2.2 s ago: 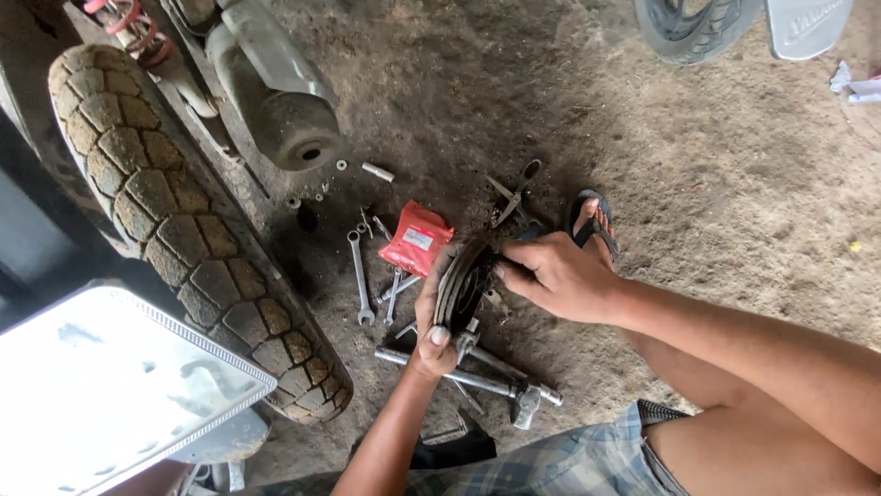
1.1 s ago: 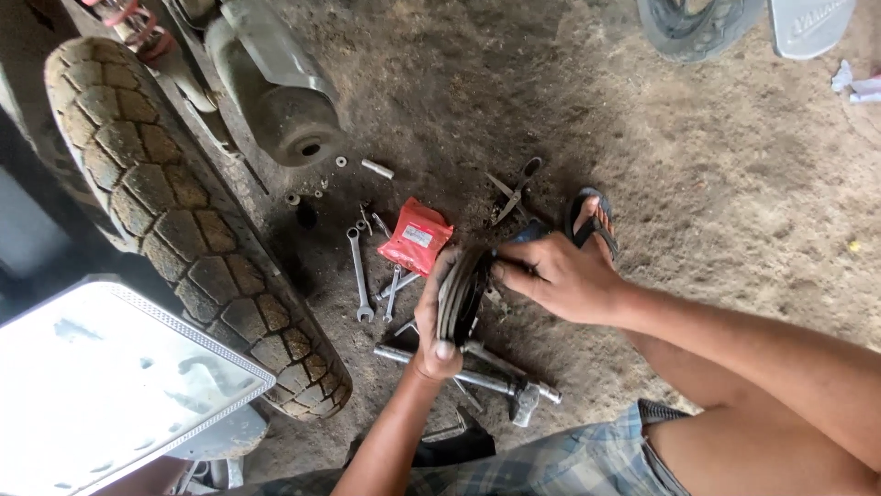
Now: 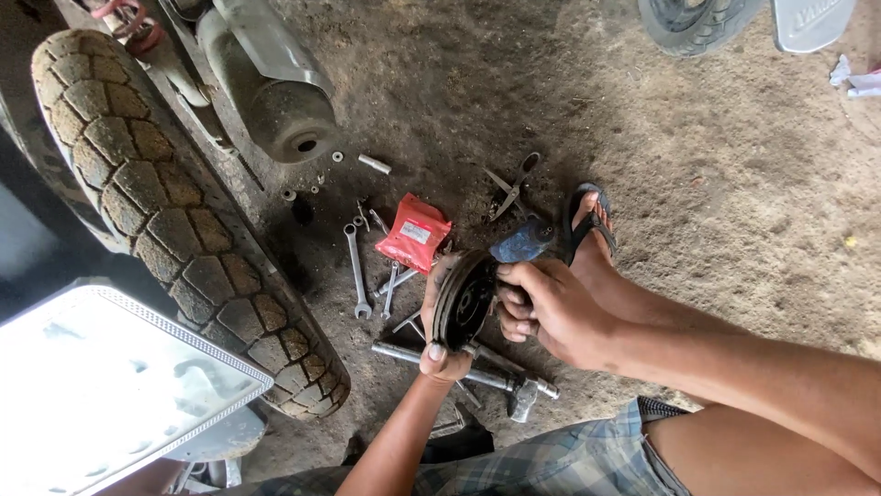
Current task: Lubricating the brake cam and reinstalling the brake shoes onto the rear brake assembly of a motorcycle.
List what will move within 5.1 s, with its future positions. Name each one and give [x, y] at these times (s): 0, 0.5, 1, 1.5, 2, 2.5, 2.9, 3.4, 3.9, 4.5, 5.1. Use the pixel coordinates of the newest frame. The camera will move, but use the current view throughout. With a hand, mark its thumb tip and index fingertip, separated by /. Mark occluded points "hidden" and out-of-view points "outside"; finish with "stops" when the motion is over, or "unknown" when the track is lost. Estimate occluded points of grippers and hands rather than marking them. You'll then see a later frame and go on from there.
left hand: [441, 353]/[450, 251] [446, 353]/[451, 250] [439, 345]/[445, 246] [457, 352]/[460, 251] [449, 352]/[451, 251] [457, 352]/[457, 249] [441, 350]/[449, 247] [449, 352]/[462, 247] [452, 358]/[458, 251] [450, 356]/[464, 249] [457, 365]/[463, 258]
right hand: [499, 268]/[518, 298] [501, 259]/[519, 287] [514, 267]/[506, 295] [510, 265]/[503, 285] [509, 282]/[510, 269] [508, 279]/[504, 273] [515, 268]/[500, 284] [513, 271]/[514, 273] [510, 284]/[510, 279] [508, 268]/[521, 278] [502, 262]/[493, 278]

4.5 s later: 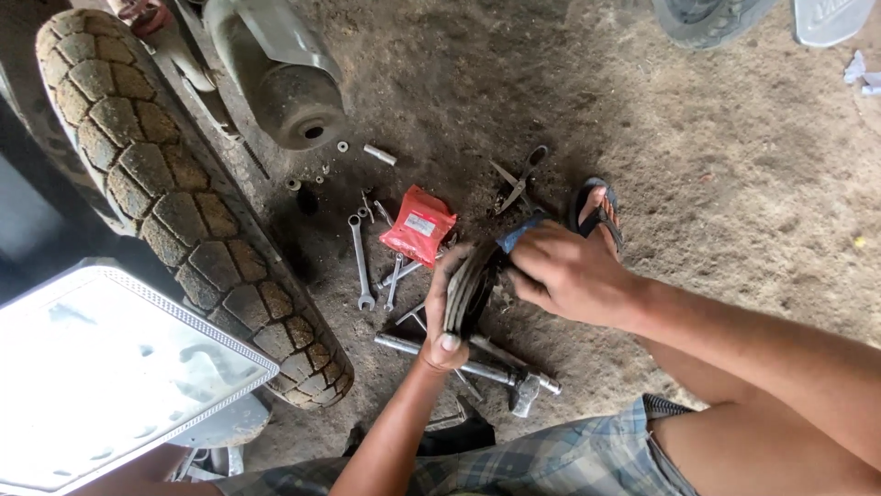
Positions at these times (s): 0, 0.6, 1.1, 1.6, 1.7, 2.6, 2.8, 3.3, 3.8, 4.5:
round drum brake backing plate: [471, 288] [469, 294] [470, 290] [468, 295] [468, 293] [478, 285] [475, 291] [415, 256] [452, 290] [457, 295]
small dark brake cam shaft: [504, 263] [500, 271] [498, 264] [495, 270] [495, 263] hidden hidden [437, 258] stops
left hand: [454, 348]/[467, 241] [460, 357]/[467, 250] [460, 349]/[465, 246] [463, 354]/[462, 251] [462, 350]/[463, 250] [448, 312]/[461, 233] [456, 328]/[456, 238] [388, 281]/[402, 225] [425, 324]/[440, 241] [439, 340]/[460, 243]
right hand: [512, 261]/[525, 271] [507, 254]/[497, 270] [512, 268]/[504, 279] [506, 261]/[505, 285] [514, 264]/[512, 283] [525, 277]/[532, 255] [515, 261]/[523, 263] [496, 290]/[496, 281] [433, 278]/[436, 255] [389, 276]/[409, 243]

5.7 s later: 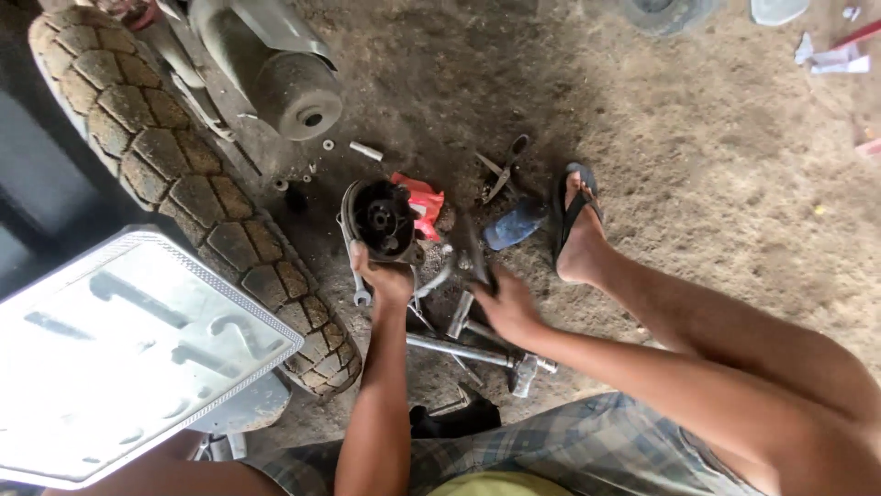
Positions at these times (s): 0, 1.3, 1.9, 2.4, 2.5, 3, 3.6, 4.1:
round drum brake backing plate: [381, 219] [439, 233] [430, 244] [438, 244] [438, 243] [439, 245] [457, 240] [451, 235]
silver locking pliers: [476, 258] [518, 276] [534, 284] [532, 286] [532, 285] [535, 285] [544, 286] [534, 252]
left hand: [354, 236]/[367, 206] [415, 262]/[427, 219] [400, 296]/[428, 202] [415, 294]/[441, 208] [414, 292]/[441, 208] [412, 290]/[442, 205] [440, 282]/[467, 200] [435, 281]/[443, 186]
right hand: [463, 288]/[477, 286] [524, 332]/[503, 305] [545, 304]/[518, 299] [546, 265]/[522, 263] [542, 291]/[517, 287] [549, 318]/[526, 313] [541, 318]/[546, 151] [573, 276]/[545, 227]

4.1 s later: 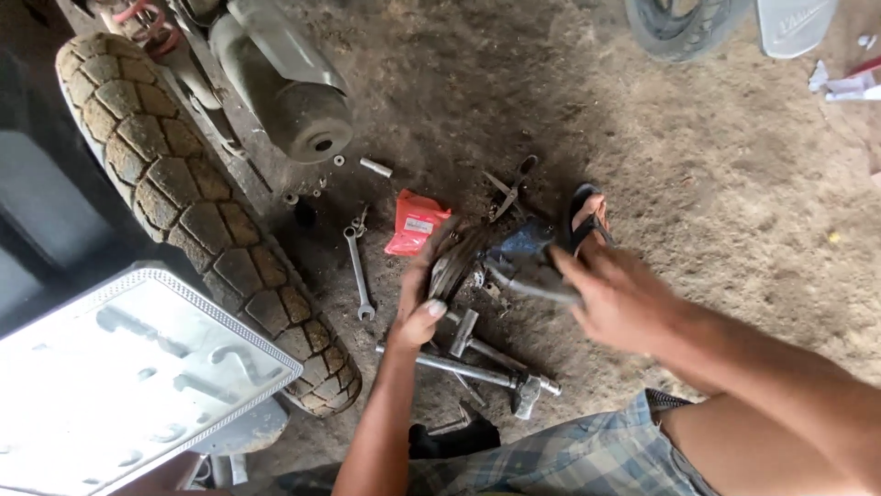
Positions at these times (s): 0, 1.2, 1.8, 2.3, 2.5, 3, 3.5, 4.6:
round drum brake backing plate: [458, 262] [455, 268] [456, 272] [468, 270] [472, 268] [460, 278] [457, 287] [474, 304]
silver locking pliers: [540, 278] [543, 288] [538, 287] [544, 273] [543, 289] [544, 297] [541, 348] [557, 319]
left hand: [441, 309]/[452, 212] [444, 309]/[455, 223] [454, 316]/[470, 234] [453, 259]/[486, 224] [454, 262]/[491, 229] [411, 236]/[462, 243] [386, 276]/[454, 249] [472, 259]/[487, 276]
right hand: [579, 305]/[552, 255] [568, 307]/[546, 270] [577, 304]/[544, 250] [583, 271]/[553, 237] [567, 303]/[546, 266] [562, 334]/[563, 329] [563, 381]/[560, 380] [579, 353]/[576, 235]

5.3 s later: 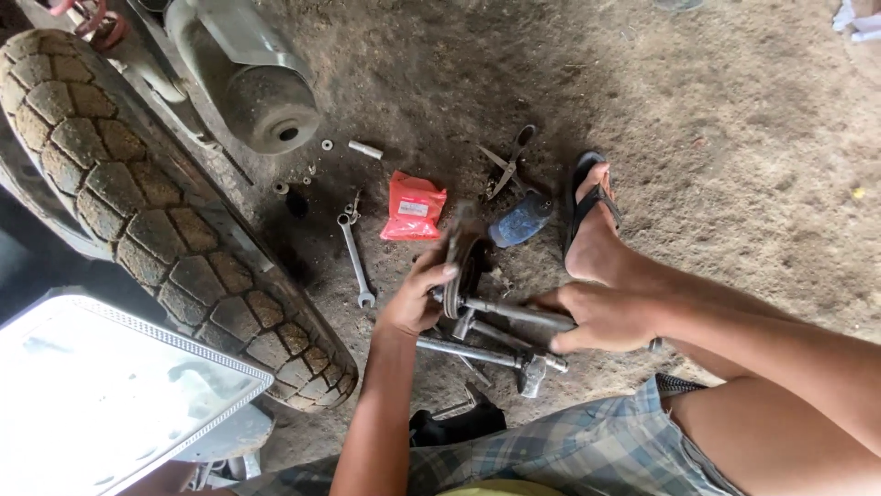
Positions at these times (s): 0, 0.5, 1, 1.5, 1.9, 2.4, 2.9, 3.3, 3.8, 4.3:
round drum brake backing plate: [464, 271] [465, 260] [452, 256] [452, 253] [464, 254] [457, 257] [458, 254] [455, 252] [429, 242] [445, 249]
silver locking pliers: [534, 316] [527, 311] [527, 308] [529, 311] [531, 306] [520, 315] [522, 300] [529, 312] [537, 323] [552, 335]
left hand: [471, 266]/[469, 220] [463, 265]/[482, 226] [455, 257]/[459, 240] [459, 258]/[462, 215] [464, 261]/[462, 222] [461, 269]/[464, 206] [461, 265]/[461, 212] [459, 263]/[454, 209] [430, 246]/[421, 200] [423, 229]/[441, 212]
right hand: [562, 344]/[556, 325] [573, 335]/[575, 329] [600, 297]/[580, 285] [557, 348]/[565, 340] [552, 337]/[519, 318] [567, 341]/[567, 335] [579, 301]/[581, 301] [541, 347]/[560, 345] [554, 352]/[565, 348] [503, 273]/[505, 250]

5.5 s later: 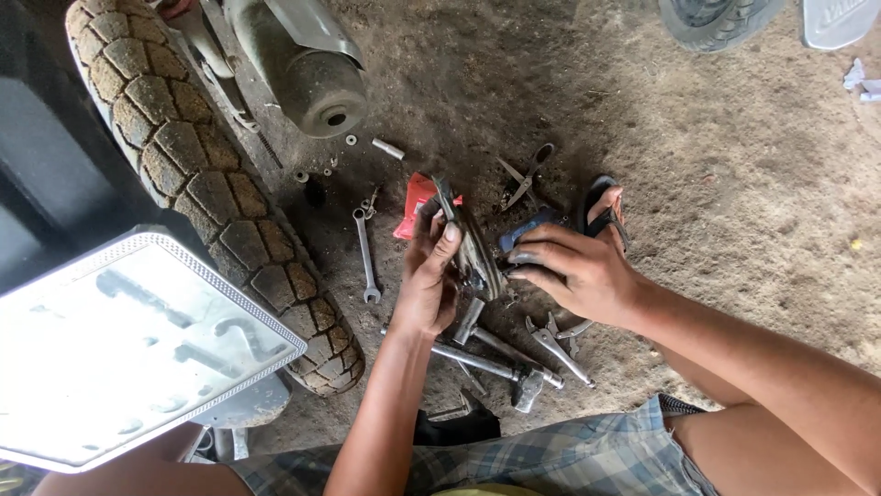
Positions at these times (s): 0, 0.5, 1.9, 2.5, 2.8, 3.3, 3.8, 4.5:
round drum brake backing plate: [471, 248] [502, 243] [521, 235] [495, 275] [464, 245] [435, 235] [431, 230] [411, 246]
small dark brake cam shaft: [512, 266] [530, 209] [530, 193] hidden hidden hidden hidden hidden
left hand: [458, 230]/[448, 201] [474, 233]/[452, 227] [474, 242]/[498, 240] [436, 236]/[493, 228] [412, 239]/[465, 200] [382, 247]/[410, 216] [372, 236]/[412, 202] [378, 249]/[377, 212]
right hand: [521, 272]/[518, 258] [546, 219]/[535, 210] [533, 221]/[522, 209] [483, 227]/[497, 239] [501, 126]/[490, 136] [492, 284]/[494, 290] [484, 277]/[490, 272] [475, 255]/[479, 245]

